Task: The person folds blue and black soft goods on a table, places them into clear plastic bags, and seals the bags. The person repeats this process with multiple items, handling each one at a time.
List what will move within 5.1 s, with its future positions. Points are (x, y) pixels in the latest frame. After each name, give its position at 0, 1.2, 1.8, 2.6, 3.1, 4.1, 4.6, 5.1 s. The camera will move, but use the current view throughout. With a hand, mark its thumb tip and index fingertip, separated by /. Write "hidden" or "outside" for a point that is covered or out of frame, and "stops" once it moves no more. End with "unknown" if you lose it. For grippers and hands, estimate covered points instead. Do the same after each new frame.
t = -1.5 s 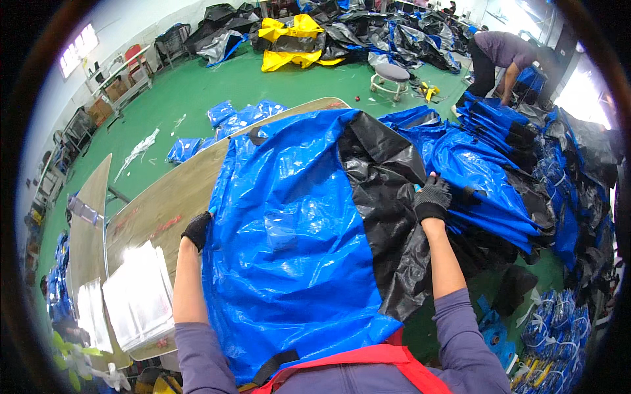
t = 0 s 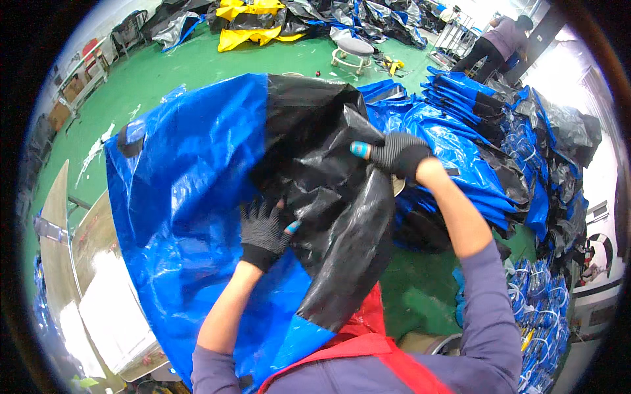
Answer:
blue and black tarp bag: (246, 212) (268, 223) (258, 231) (253, 222) (260, 249) (268, 253) (272, 234) (247, 241)
left hand: (302, 232)/(291, 195) (321, 222)/(313, 199) (125, 194)/(125, 196) (210, 212)/(199, 191) (167, 243)/(164, 232) (193, 224)/(184, 201) (291, 253)/(298, 223) (160, 331)/(159, 332)
right hand: (355, 148)/(384, 158) (344, 155)/(350, 135) (356, 155)/(356, 136) (270, 108)/(270, 92) (317, 206)/(306, 204) (311, 178)/(304, 149) (322, 211)/(312, 205) (321, 193)/(324, 189)

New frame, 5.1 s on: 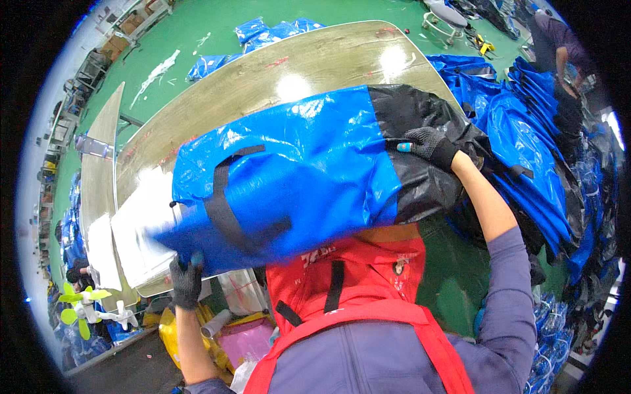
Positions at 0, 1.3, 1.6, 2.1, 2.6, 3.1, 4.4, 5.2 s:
blue and black tarp bag: (311, 177) (349, 166) (355, 169) (331, 185) (323, 185) (326, 179) (294, 188) (278, 191)
left hand: (192, 252)/(191, 252) (353, 191)/(360, 166) (382, 213)/(396, 186) (210, 256)/(209, 245) (204, 229)/(199, 208) (377, 192)/(366, 146) (316, 197)/(316, 168) (190, 232)/(200, 222)
right hand: (399, 148)/(402, 144) (411, 228)/(409, 211) (398, 129)/(388, 120) (387, 122)/(391, 116) (386, 127)/(399, 122) (405, 137)/(402, 117) (320, 163)/(339, 123) (285, 219)/(273, 199)

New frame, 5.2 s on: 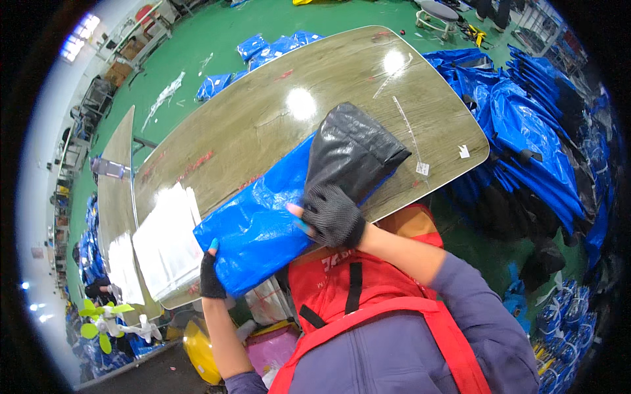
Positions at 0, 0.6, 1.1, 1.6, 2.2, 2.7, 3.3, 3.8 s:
blue and black tarp bag: (296, 197) (338, 170) (339, 172) (353, 203) (344, 172) (356, 168) (310, 263) (309, 268)
clear plastic bag: (168, 244) (168, 244) (168, 244) (168, 244) (168, 244) (177, 242) (243, 216) (248, 194)
left hand: (213, 242)/(222, 233) (377, 172)/(372, 136) (368, 164)/(363, 134) (315, 171)/(323, 158) (225, 218)/(223, 212) (199, 224)/(197, 225) (277, 244)/(274, 242) (282, 262)/(272, 246)
right hand: (305, 223)/(292, 204) (334, 227)/(327, 208) (366, 187)/(363, 151) (398, 187)/(390, 168) (380, 167)/(372, 163) (390, 162)/(385, 161) (342, 250)/(328, 226) (332, 195)/(332, 201)

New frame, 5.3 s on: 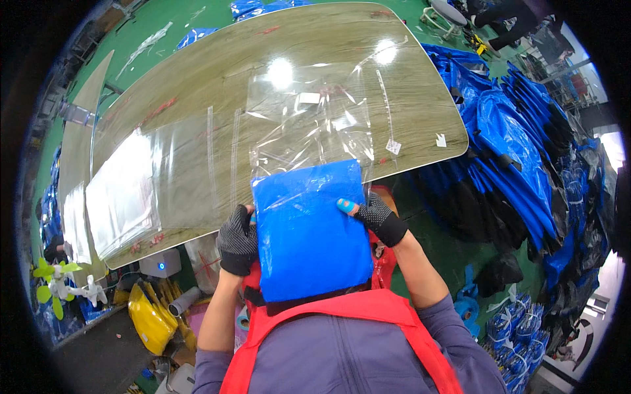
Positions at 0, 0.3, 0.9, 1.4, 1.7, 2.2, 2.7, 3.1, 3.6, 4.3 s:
blue and black tarp bag: (312, 234) (309, 236) (314, 222) (299, 238) (302, 235) (302, 234) (314, 233) (300, 235) (302, 236) (303, 198)
clear plastic bag: (311, 138) (301, 158) (314, 170) (301, 177) (301, 201) (300, 197) (309, 203) (296, 213) (301, 226) (304, 206)
left hand: (254, 221)/(251, 213) (242, 236)/(243, 229) (279, 267)/(270, 251) (267, 246)/(261, 216) (264, 250)/(262, 222) (264, 244)/(262, 222) (265, 240)/(257, 220) (266, 237)/(264, 213) (243, 222)/(255, 212) (244, 183)/(202, 137)
right hand: (339, 208)/(334, 198) (342, 267)/(338, 237) (348, 263)/(352, 241) (339, 265)/(333, 226) (336, 270)/(328, 223) (346, 241)/(339, 215) (367, 208)/(352, 194) (344, 229)/(334, 205) (337, 235)/(332, 217) (363, 136)/(360, 103)

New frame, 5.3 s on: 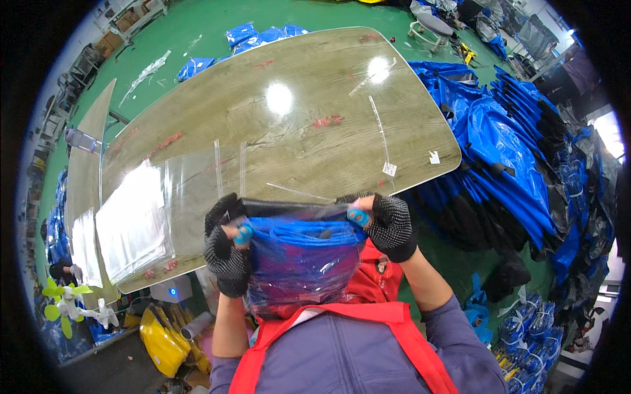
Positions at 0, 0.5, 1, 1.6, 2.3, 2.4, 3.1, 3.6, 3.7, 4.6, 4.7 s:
blue and black tarp bag: (299, 254) (299, 261) (322, 257) (319, 258) (302, 251) (297, 250) (292, 237) (295, 249) (296, 248) (293, 240) (293, 240)
clear plastic bag: (299, 256) (297, 256) (321, 257) (317, 259) (301, 248) (292, 240) (290, 219) (291, 232) (293, 230) stops
left hand: (246, 227)/(240, 235) (235, 181)/(234, 195) (278, 251)/(287, 231) (291, 220)/(293, 215) (233, 185)/(234, 183) (215, 151)/(219, 148) (216, 190)/(227, 186) (236, 183)/(238, 180) (234, 179)/(242, 177) (217, 171)/(228, 166) (204, 171)/(215, 169)
right hand: (348, 214)/(352, 204) (328, 157)/(329, 168) (347, 225)/(329, 191) (344, 224)/(327, 197) (346, 159)/(346, 160) (318, 125)/(320, 128) (330, 165)/(315, 159) (323, 159)/(319, 158) (332, 150)/(327, 149) (285, 94)/(285, 92) (332, 88)/(328, 81)

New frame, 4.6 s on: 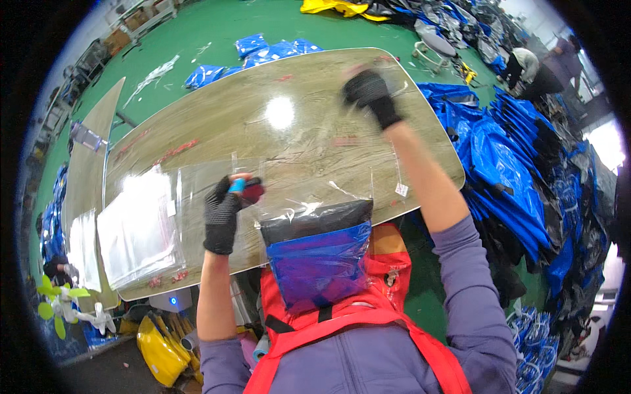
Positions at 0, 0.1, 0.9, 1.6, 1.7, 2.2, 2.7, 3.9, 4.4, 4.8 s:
blue and black tarp bag: (318, 256) (318, 256) (328, 274) hidden hidden hidden hidden hidden hidden hidden
clear plastic bag: (317, 241) (317, 241) (329, 265) hidden hidden hidden hidden hidden hidden hidden
blue and black tarp bag: (505, 172) (505, 172) (505, 172) (453, 166) (421, 170) (331, 186) (309, 192) (312, 184) (306, 186) (279, 181)
left hand: (240, 184)/(250, 179) (225, 183)/(235, 181) (281, 236)/(253, 209) (289, 125)/(303, 121) (270, 141)/(271, 128) (213, 271)/(199, 252) (165, 292)/(146, 280) (202, 150)/(205, 152) (198, 163)/(187, 152) (377, 192)/(381, 164)
right hand: (314, 113)/(313, 112) (357, 111)/(353, 104) (343, 243)/(337, 211) (374, 298)/(363, 273) (342, 333)/(316, 314) (426, 143)/(432, 141) (442, 163)/(439, 163) (421, 167)/(426, 160) (440, 137)/(434, 143) (379, 159)/(378, 162)

